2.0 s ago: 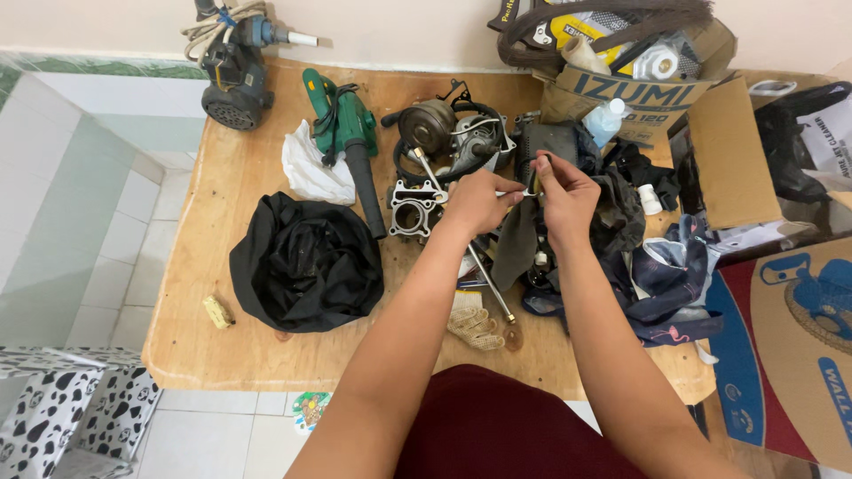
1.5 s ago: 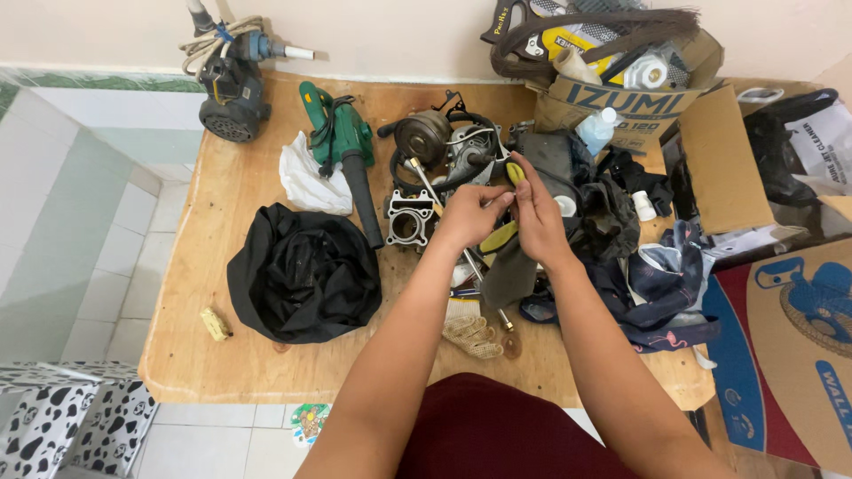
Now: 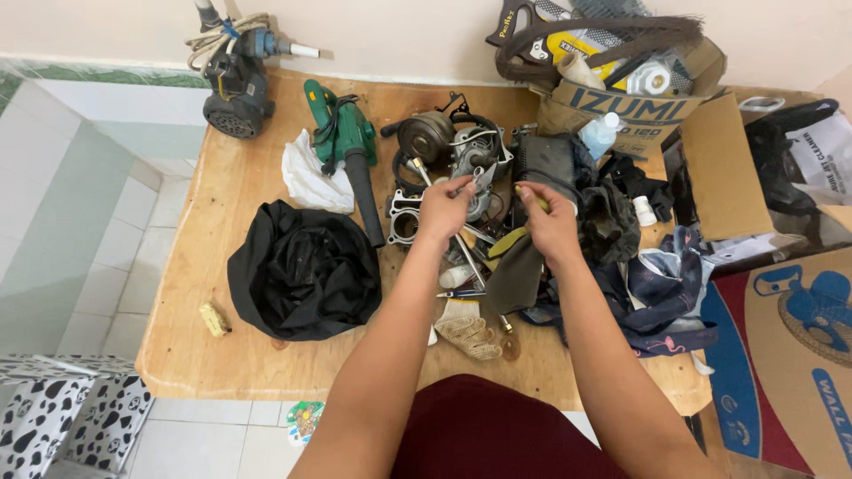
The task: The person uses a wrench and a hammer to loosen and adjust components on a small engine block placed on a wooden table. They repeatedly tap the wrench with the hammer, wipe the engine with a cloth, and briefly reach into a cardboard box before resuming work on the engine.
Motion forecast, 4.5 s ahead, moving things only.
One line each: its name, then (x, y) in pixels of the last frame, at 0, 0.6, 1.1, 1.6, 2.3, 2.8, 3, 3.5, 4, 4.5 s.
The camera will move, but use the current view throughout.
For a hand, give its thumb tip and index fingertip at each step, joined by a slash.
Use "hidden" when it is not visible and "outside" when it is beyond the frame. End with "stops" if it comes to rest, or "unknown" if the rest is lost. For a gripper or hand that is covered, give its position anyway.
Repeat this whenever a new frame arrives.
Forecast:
small silver ring wrench: (462, 189) (508, 191) (511, 194) (510, 198) (519, 196) (510, 189) (514, 189) (504, 185) (492, 192) (467, 168)
dark grey and yellow cloth: (514, 266) (512, 258) (511, 260) (513, 262) (508, 263) (512, 269) (512, 274) (505, 275) (512, 273) (525, 281)
left hand: (474, 186)/(472, 178) (507, 200)/(509, 189) (509, 205)/(510, 186) (502, 207)/(505, 194) (512, 204)/(515, 210) (503, 192)/(500, 216) (504, 194)/(509, 220) (502, 201)/(496, 218) (485, 178)/(500, 178) (462, 161)/(471, 158)
right hand: (522, 193)/(516, 188) (517, 184)/(521, 187) (527, 180)/(526, 185) (530, 178)/(527, 188) (532, 185)/(517, 202) (513, 194)/(498, 204) (517, 190)/(505, 201) (508, 196)/(496, 210) (505, 198)/(496, 216) (511, 207)/(493, 224)

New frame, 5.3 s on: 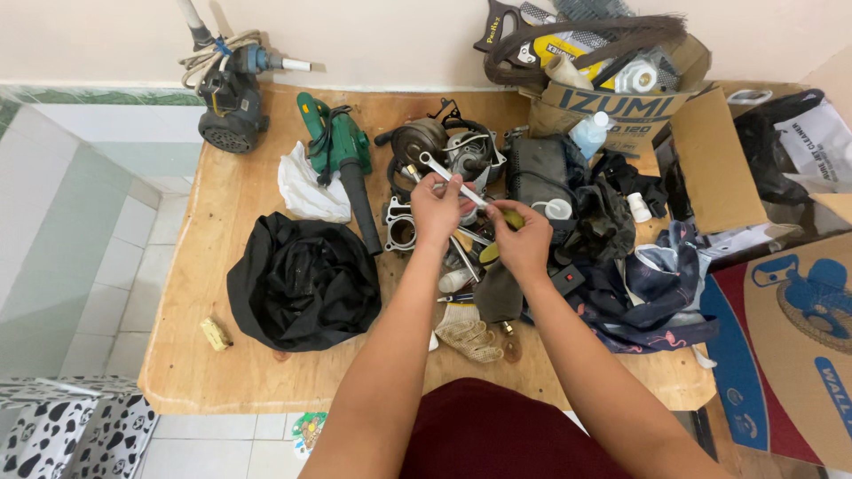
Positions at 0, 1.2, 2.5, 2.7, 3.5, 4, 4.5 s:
small silver ring wrench: (457, 184) (460, 200) (491, 188) (505, 184) (508, 174) (495, 177) hidden
dark grey and yellow cloth: (497, 282) (493, 284) (401, 277) stops
left hand: (456, 175)/(460, 181) (459, 190)/(459, 194) (498, 181)/(496, 185) (511, 179)/(507, 185) (485, 160)/(476, 150) (471, 163)/(466, 155) (466, 189)/(466, 181)
right hand: (492, 207)/(495, 203) (496, 215)/(496, 217) (518, 204)/(507, 235) (531, 203)/(515, 225) (543, 173)/(540, 204) (515, 187)/(522, 191) (491, 222)/(488, 210)

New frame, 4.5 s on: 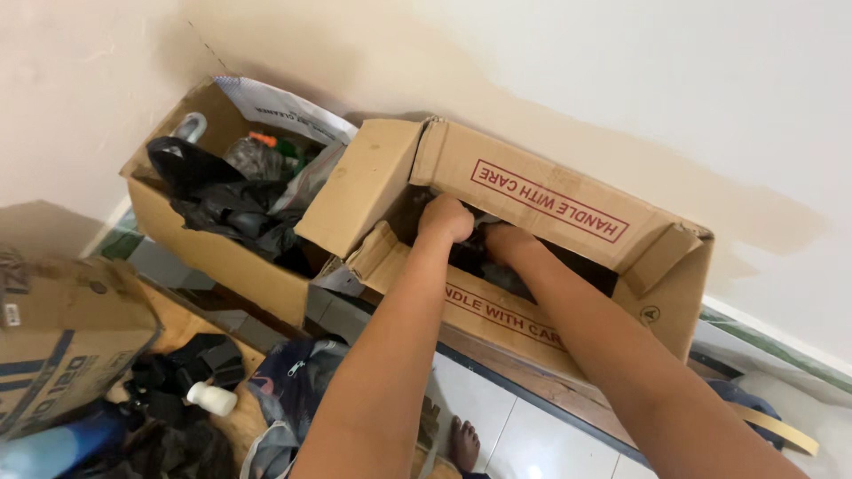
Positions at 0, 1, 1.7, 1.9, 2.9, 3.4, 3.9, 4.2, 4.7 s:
dark grey and yellow cloth: (404, 339) (404, 339) (404, 339) (404, 339) (404, 339) (451, 303) (461, 320) (468, 327) (468, 327)
left hand: (462, 214)/(462, 204) (459, 203)/(461, 196) (482, 153)/(474, 149) (487, 161)/(482, 159) (445, 211)/(439, 207) (410, 249)/(406, 225) (405, 242)/(408, 232) (414, 241)/(418, 239) (409, 248)/(413, 246)
right hand: (489, 245)/(485, 232) (476, 228)/(482, 220) (505, 165)/(513, 176) (526, 146)/(534, 154) (452, 205)/(465, 209) (441, 292)/(459, 273) (446, 304)/(458, 292) (455, 286)/(465, 278) (472, 257)/(466, 249)

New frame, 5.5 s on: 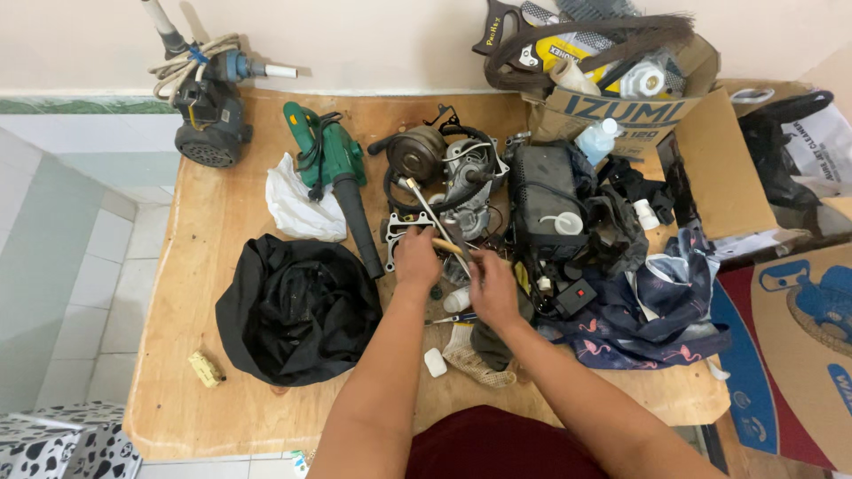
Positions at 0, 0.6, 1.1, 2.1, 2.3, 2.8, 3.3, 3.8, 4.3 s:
dark grey and yellow cloth: (493, 341) (493, 341) (504, 340) (512, 352) stops
silver open-end wrench: (450, 246) (437, 243) (461, 253) (462, 238) (449, 240) (454, 238) (489, 237) (480, 222) (480, 223)
wooden-handled paintbrush: (454, 250) (475, 255) (475, 255) (479, 254) (469, 254) (478, 235) (467, 224) (477, 227) (478, 224)
left hand: (430, 252)/(435, 236) (447, 241)/(452, 243) (469, 245)/(478, 248) (462, 241)/(455, 243) (450, 240)/(451, 246) (453, 224)/(452, 218) (482, 219)/(489, 238) (479, 208)/(490, 222) (476, 203)/(486, 210)
right hand: (474, 264)/(475, 256) (469, 285)/(490, 286) (501, 311)/(518, 306) (498, 235)/(481, 240) (477, 264)/(477, 243) (494, 251)/(491, 239) (490, 245)/(484, 233) (525, 234)/(492, 246) (475, 253)/(465, 265)

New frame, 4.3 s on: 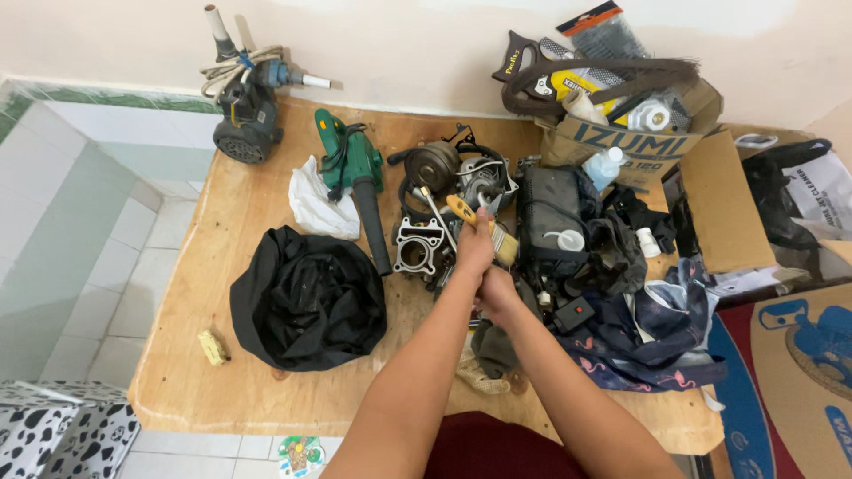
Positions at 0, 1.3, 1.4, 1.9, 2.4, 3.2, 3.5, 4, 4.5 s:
silver open-end wrench: (483, 226) (508, 232) (511, 239) (514, 226) (512, 240) (556, 209) (517, 227) (500, 242) (513, 232)
wooden-handled paintbrush: (482, 226) (491, 189) (498, 199) (505, 213) (495, 196) (486, 199) (487, 188) (494, 189) (493, 199)
left hand: (481, 207)/(490, 215) (501, 186)/(496, 184) (509, 198)/(496, 204) (515, 222)/(505, 222) (505, 197)/(492, 203) (495, 191)/(493, 197) (498, 180)/(493, 184) (507, 184)/(498, 189) (506, 203)/(496, 213)
right hand: (477, 255)/(467, 265) (515, 244)/(504, 235) (516, 240)/(501, 233) (546, 234)/(511, 231) (540, 239)/(507, 237) (566, 228)/(555, 219) (523, 239)/(514, 231) (508, 243)/(503, 242) (522, 245)/(513, 243)

